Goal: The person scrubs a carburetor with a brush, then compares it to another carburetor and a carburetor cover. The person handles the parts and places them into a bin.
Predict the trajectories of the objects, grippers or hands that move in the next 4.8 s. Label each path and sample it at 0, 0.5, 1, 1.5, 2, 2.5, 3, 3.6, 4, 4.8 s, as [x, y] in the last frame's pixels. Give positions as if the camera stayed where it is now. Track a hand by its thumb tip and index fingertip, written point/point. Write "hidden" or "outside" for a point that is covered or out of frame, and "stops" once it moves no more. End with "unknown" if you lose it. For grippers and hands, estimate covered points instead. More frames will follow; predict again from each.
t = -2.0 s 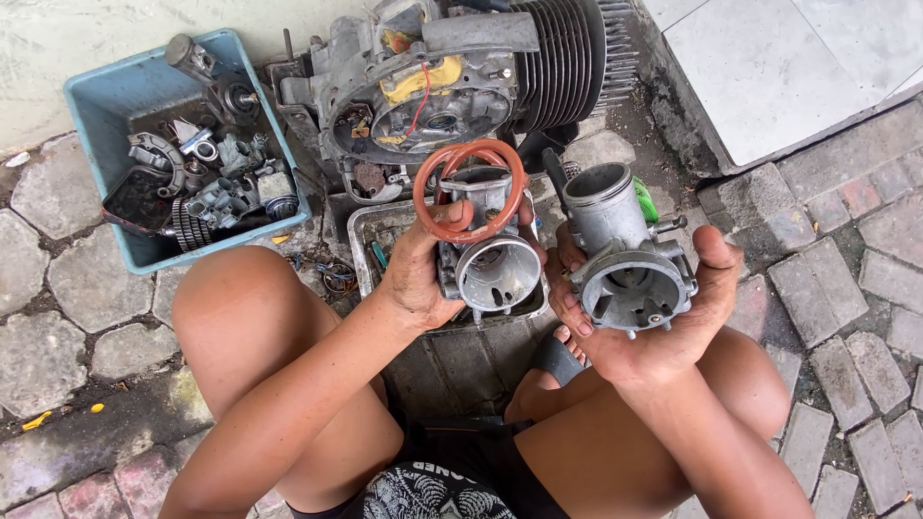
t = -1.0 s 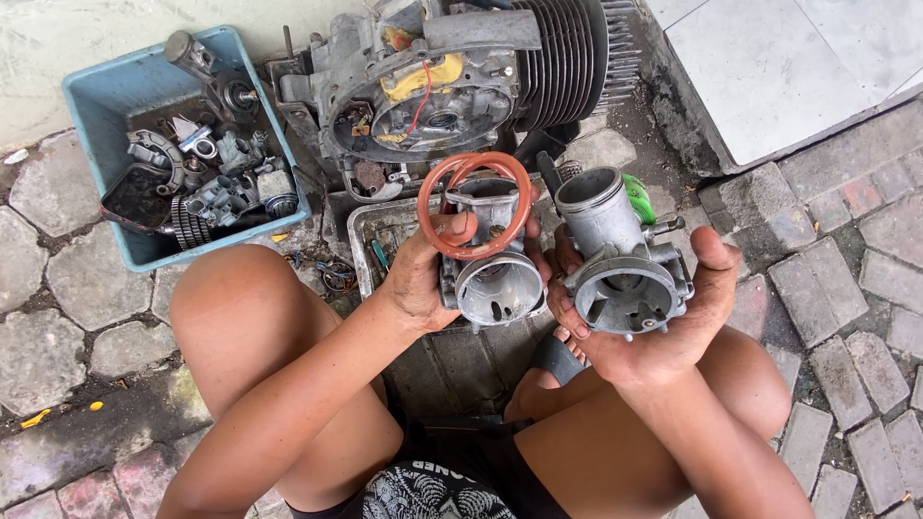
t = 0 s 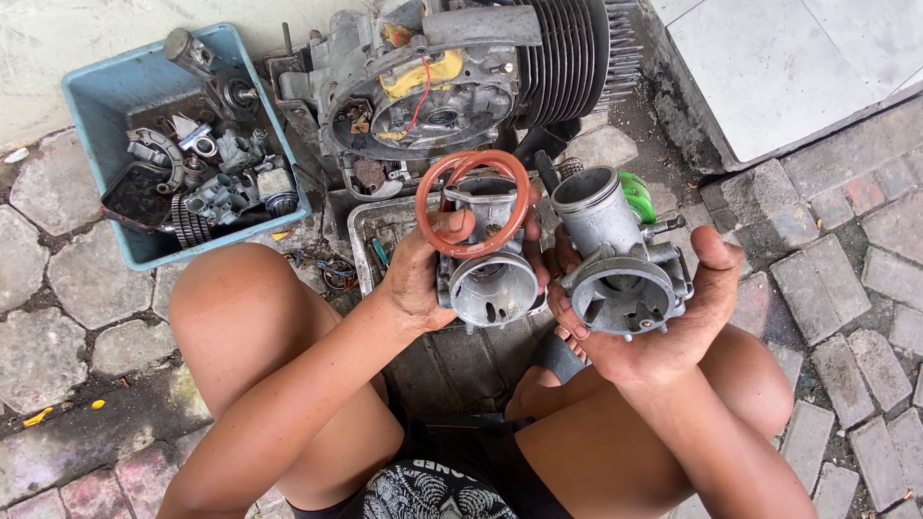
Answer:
carburetor with orange hose loop: [486, 255] [492, 288] [492, 288] [489, 255] [481, 242] [486, 249] [479, 235] [471, 220] [476, 224] [208, 135]
carburetor with green cap: [617, 264] [623, 266] [622, 265] [615, 260] [605, 254] [607, 254] [611, 255] [610, 249] [609, 242] [497, 250]
left hand: [470, 222]/[534, 199] [472, 255]/[548, 231] [472, 251]/[541, 216] [463, 213]/[533, 201] [447, 190]/[525, 187] [460, 210]/[531, 194] [449, 181]/[525, 182] [429, 162]/[507, 173] [436, 165]/[511, 177] [129, 111]/[220, 85]
right hand: [700, 232]/[600, 199] [709, 233]/[596, 208] [705, 232]/[602, 205] [698, 232]/[584, 186] [688, 230]/[588, 186] [686, 223]/[576, 191] [688, 229]/[589, 204] [689, 223]/[595, 202] [688, 226]/[623, 204] [571, 231]/[567, 216]

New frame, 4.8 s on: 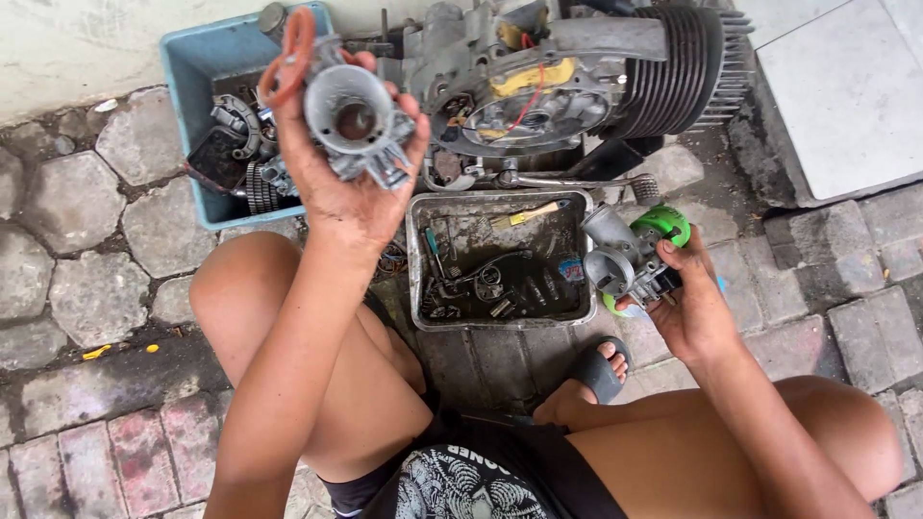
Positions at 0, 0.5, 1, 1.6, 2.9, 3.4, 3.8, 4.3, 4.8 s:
carburetor with orange hose loop: [350, 112] [143, 123] [90, 137] [90, 174] [90, 183] [91, 174] [94, 176] [51, 203] [72, 194]
carburetor with green cap: [632, 259] [423, 265] [329, 152] [296, 130] [291, 118] stops
left hand: [291, 82]/[370, 65] [56, 106]/[123, 72] [2, 134]/[62, 92] outside/[44, 120] [2, 178]/[72, 125] [2, 157]/[77, 117] [7, 162]/[80, 119] outside/[14, 152] outside/[56, 141]
right hand: [659, 248]/[654, 231] [428, 251]/[435, 246] [304, 141]/[339, 130] [282, 129]/[318, 107] [321, 145]/[332, 129] [336, 153]/[338, 146] [332, 153]/[334, 141] [332, 156]/[342, 145] [331, 149]/[339, 124]

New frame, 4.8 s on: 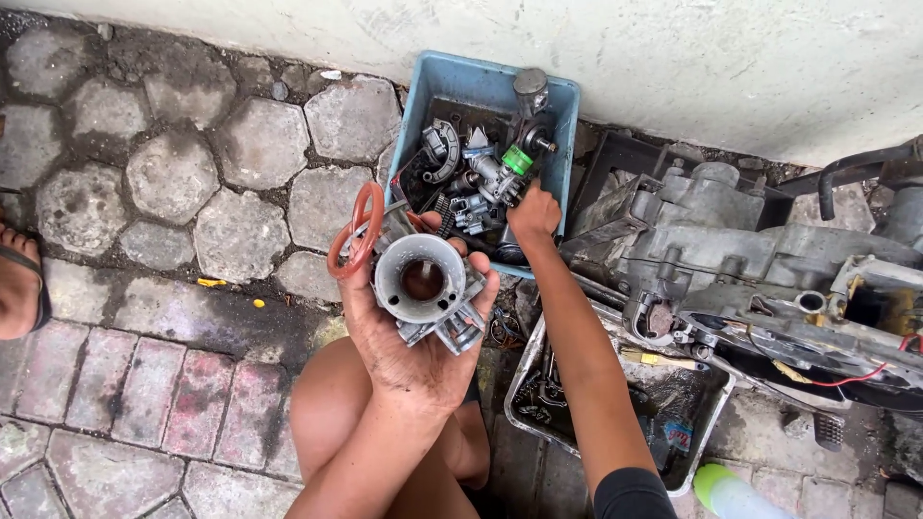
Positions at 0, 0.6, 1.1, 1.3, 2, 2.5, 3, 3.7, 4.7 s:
carburetor with orange hose loop: [423, 281] [439, 272] [491, 273] [513, 270] [686, 353] [830, 440] outside outside outside
gray carburetor bowl cover with black float: hidden [548, 212] [587, 277] [589, 294] [858, 475] outside outside outside outside
left hand: [363, 245]/[431, 222] [382, 238]/[420, 208] [431, 240]/[496, 227] [453, 239]/[517, 223] [660, 316]/[706, 317] [822, 407]/[865, 412] outside outside outside/[863, 475]
right hand: [514, 212]/[533, 193] [568, 223]/[569, 218] [583, 265]/[569, 279] [626, 286]/[569, 295] outside/[831, 447] outside outside outside outside

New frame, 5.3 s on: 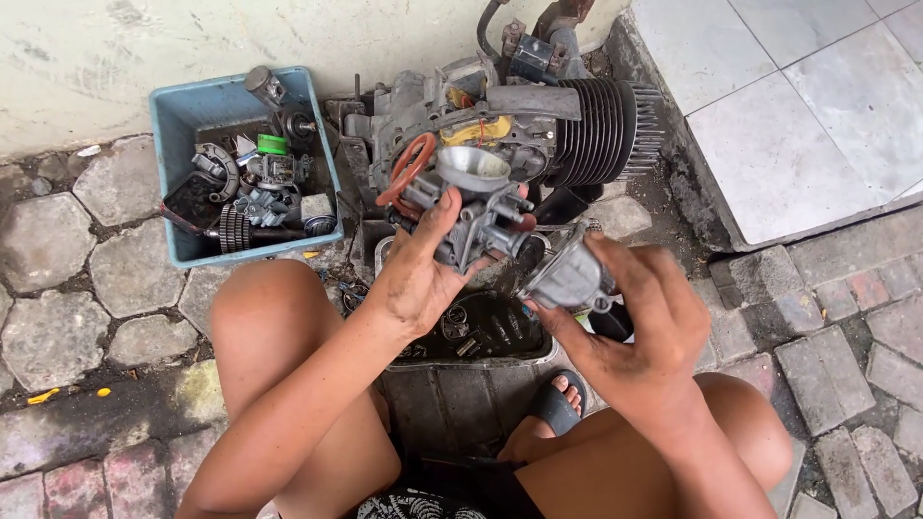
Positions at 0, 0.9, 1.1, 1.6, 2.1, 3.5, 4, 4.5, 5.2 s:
carburetor with orange hose loop: [469, 206] [489, 205] [488, 206] [485, 202] [462, 201] [461, 202] [477, 215] stops
gray carburetor bowl cover with black float: [568, 272] [540, 252] [538, 256] [616, 243] [547, 272] [552, 254] [563, 248] [553, 245] [548, 245]
left hand: [450, 202]/[472, 173] [479, 199]/[494, 191] [481, 196]/[520, 186] [462, 184]/[514, 179] [457, 228]/[452, 204] [472, 222]/[462, 160] [502, 246]/[488, 222] [493, 228]/[474, 206] [473, 210]/[448, 176]
right hand: [545, 295]/[598, 244] [531, 280]/[567, 227] [524, 281]/[566, 225] [569, 285]/[621, 231] [579, 261]/[542, 255] [525, 285]/[563, 233] [535, 281]/[570, 215] [554, 267]/[541, 222] [541, 274]/[545, 222]

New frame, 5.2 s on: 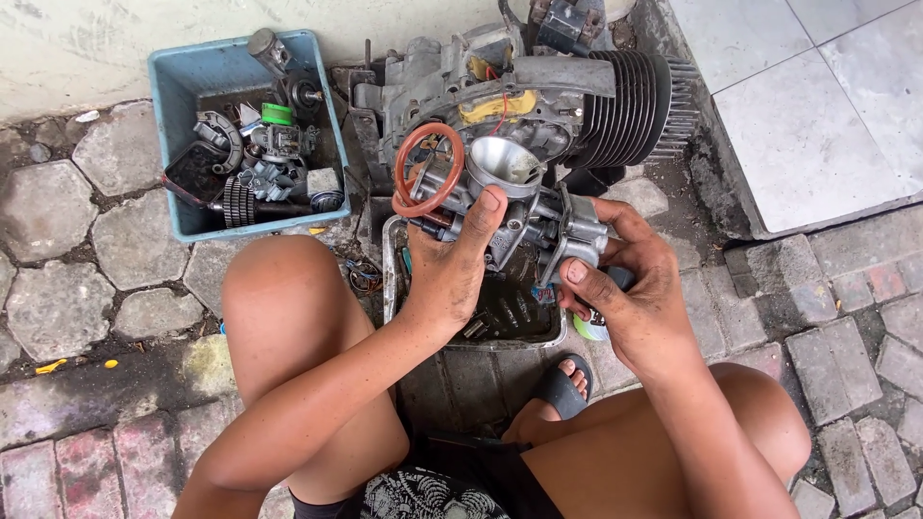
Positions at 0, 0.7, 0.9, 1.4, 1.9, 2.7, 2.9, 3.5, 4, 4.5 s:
carburetor with orange hose loop: [490, 195] [481, 189] [483, 191] [477, 189] [481, 188] [480, 188] [479, 188] [491, 183] [499, 181] [505, 183]
gray carburetor bowl cover with black float: [574, 235] [601, 237] [607, 235] [589, 317] [604, 326] [636, 269] [631, 234] [599, 254] [599, 231] [593, 230]
left hand: [494, 196]/[465, 156] [440, 149]/[492, 138] [442, 150]/[488, 137] [435, 147]/[490, 140] [439, 146]/[494, 141] [437, 147]/[490, 138] [439, 148]/[494, 141] [459, 158]/[471, 138] [478, 176]/[504, 168] [493, 202]/[503, 195]
right hand: [567, 267]/[570, 209] [575, 272]/[642, 217] [583, 265]/[647, 217] [609, 370]/[596, 264] [620, 383]/[605, 276] [733, 269]/[585, 262] [708, 251]/[585, 249] [588, 275]/[605, 226] [623, 238]/[584, 229] [613, 240]/[593, 202]

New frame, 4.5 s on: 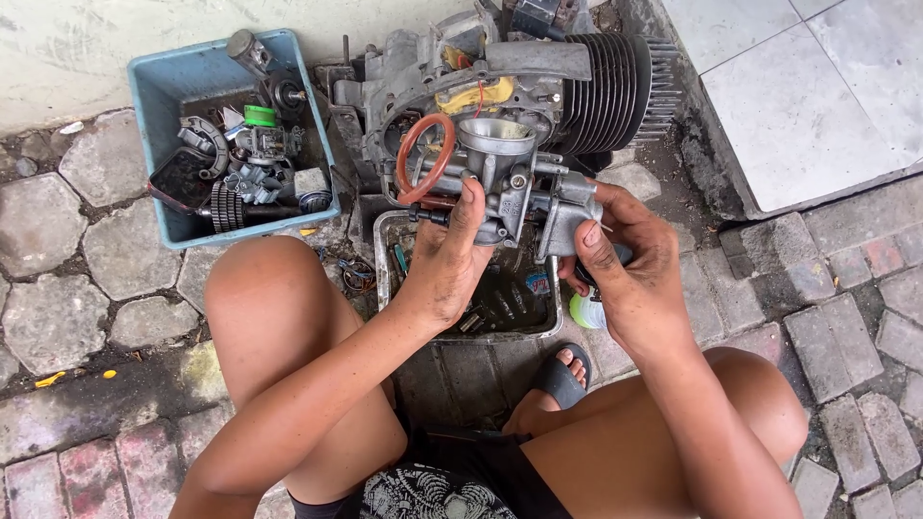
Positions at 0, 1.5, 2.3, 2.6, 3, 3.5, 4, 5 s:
carburetor with orange hose loop: [485, 173] [486, 177] [467, 212] [473, 219] [471, 207] [469, 199] stops
gray carburetor bowl cover with black float: [571, 216] [574, 209] [562, 230] [558, 232] [559, 228] [553, 221] [554, 220] [541, 215]
left hand: [472, 193]/[484, 186] [493, 214]/[479, 179] [521, 250]/[477, 187] [513, 245]/[454, 165] [512, 237]/[460, 167] [516, 237]/[468, 172] [521, 245]/[475, 162] [503, 236]/[458, 187]
right hand: [590, 225]/[571, 188] [605, 226]/[595, 174] [591, 279]/[579, 178] [587, 283]/[587, 182] [586, 273]/[578, 184] [560, 270]/[568, 182] [557, 261]/[554, 180] [536, 254]/[548, 176]

